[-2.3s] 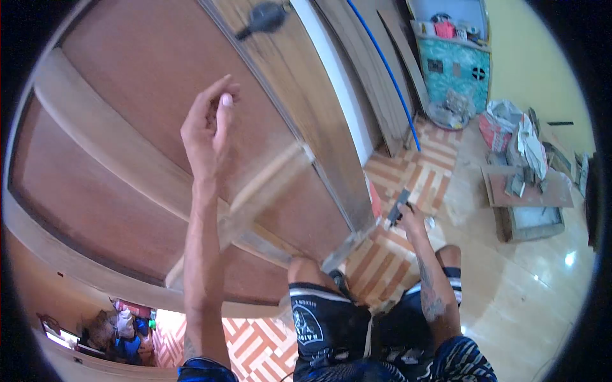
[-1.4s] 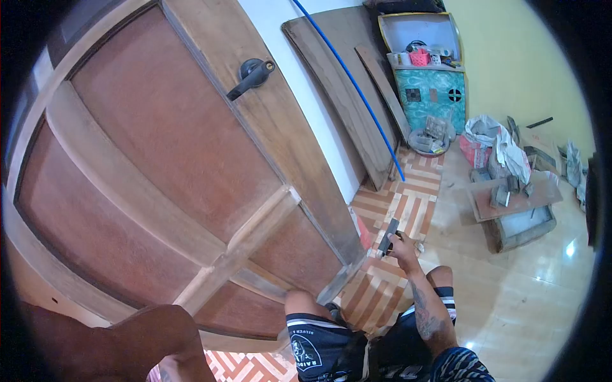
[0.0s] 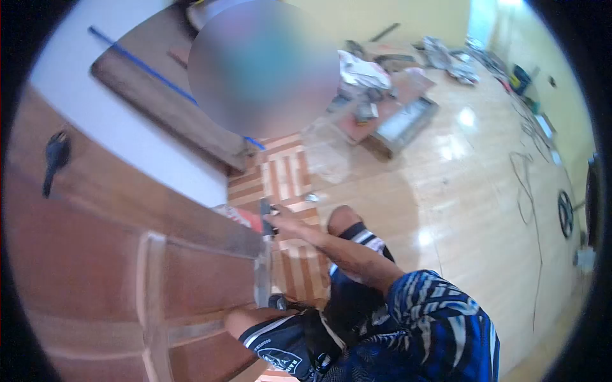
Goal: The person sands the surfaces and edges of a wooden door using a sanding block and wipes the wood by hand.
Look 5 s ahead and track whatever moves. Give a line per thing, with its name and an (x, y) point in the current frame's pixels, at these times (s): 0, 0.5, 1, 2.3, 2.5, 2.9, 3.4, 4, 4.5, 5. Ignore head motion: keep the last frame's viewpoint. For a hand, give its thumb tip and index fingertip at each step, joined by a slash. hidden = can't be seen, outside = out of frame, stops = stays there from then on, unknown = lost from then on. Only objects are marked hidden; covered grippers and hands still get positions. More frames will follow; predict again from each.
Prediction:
dark gray sanding block: (266, 217) (267, 217) (266, 219) (265, 219) (265, 219) (267, 219) (258, 231) (276, 241) stops
left hand: (205, 341)/(185, 309) (347, 260)/(344, 244) (317, 290)/(311, 272) (246, 341)/(231, 321) (223, 361)/(204, 342) (233, 282)/(231, 272) (277, 291)/(277, 287) stops
right hand: (263, 218)/(267, 208) (266, 215)/(271, 209) (264, 216)/(269, 210) (265, 215)/(269, 206) (264, 216)/(268, 209) (265, 216)/(269, 211) (258, 232)/(259, 218) (272, 240)/(277, 231) stops

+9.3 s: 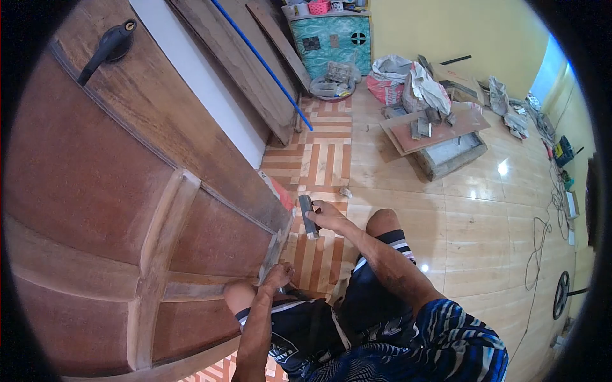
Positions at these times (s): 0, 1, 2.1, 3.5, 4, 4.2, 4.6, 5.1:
dark gray sanding block: (309, 217) (309, 216) (295, 213) (183, 126) (180, 131) (197, 146) (243, 186) (269, 188)
left hand: (293, 270)/(292, 268) (293, 270)/(292, 268) (185, 209)/(186, 196) (176, 213)/(184, 203) (176, 211)/(180, 205) (175, 213)/(179, 204) (243, 192)/(240, 189) (265, 203)/(266, 199)
right hand: (307, 214)/(311, 205) (306, 213)/(312, 202) (294, 210)/(296, 195) (169, 140)/(205, 98) (176, 139)/(195, 103) (194, 151)/(211, 114) (245, 207)/(247, 158) (271, 204)/(270, 176)

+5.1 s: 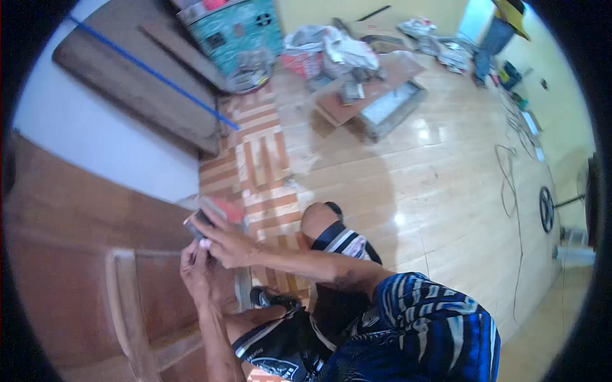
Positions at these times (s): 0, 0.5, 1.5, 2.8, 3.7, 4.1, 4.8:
dark gray sanding block: (201, 227) (164, 235) (95, 210) (121, 206) (181, 226) (202, 227) (178, 226)
left hand: (203, 244)/(202, 239) (153, 245)/(157, 231) (141, 310)/(138, 297) (138, 302)/(137, 291) (136, 300)/(136, 293) (135, 297)/(135, 288) (136, 299)/(136, 288)
right hand: (209, 244)/(196, 216) (165, 240)/(159, 201) (90, 227)/(79, 190) (132, 226)/(129, 197) (171, 233)/(172, 213) (198, 228)/(203, 210) (176, 227)/(179, 207)

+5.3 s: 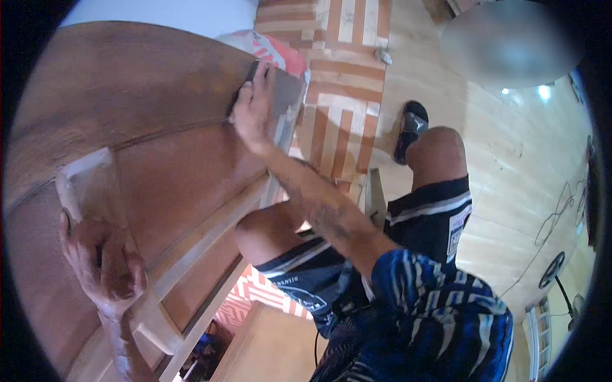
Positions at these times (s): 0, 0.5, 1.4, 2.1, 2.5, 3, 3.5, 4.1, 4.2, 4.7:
dark gray sanding block: (248, 88) (244, 82) hidden (183, 66) hidden (100, 106) (205, 92) (205, 78) (64, 88) (183, 65)
right hand: (254, 84)/(272, 59) (239, 80)/(257, 49) (82, 98)/(89, 52) (174, 75)/(187, 24) unknown

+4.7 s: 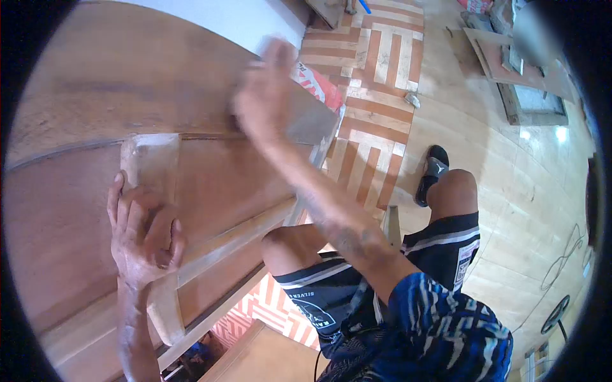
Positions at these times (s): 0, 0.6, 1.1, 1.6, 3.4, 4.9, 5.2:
dark gray sanding block: (252, 81) (256, 85) (305, 100) (297, 98) (271, 93) (184, 90) (215, 113)
right hand: (251, 75)/(270, 47) (250, 88)/(263, 59) (307, 91)/(321, 76) (298, 91)/(316, 73) (268, 98)/(272, 84) (182, 103)/(192, 63) (215, 127)/(214, 88)

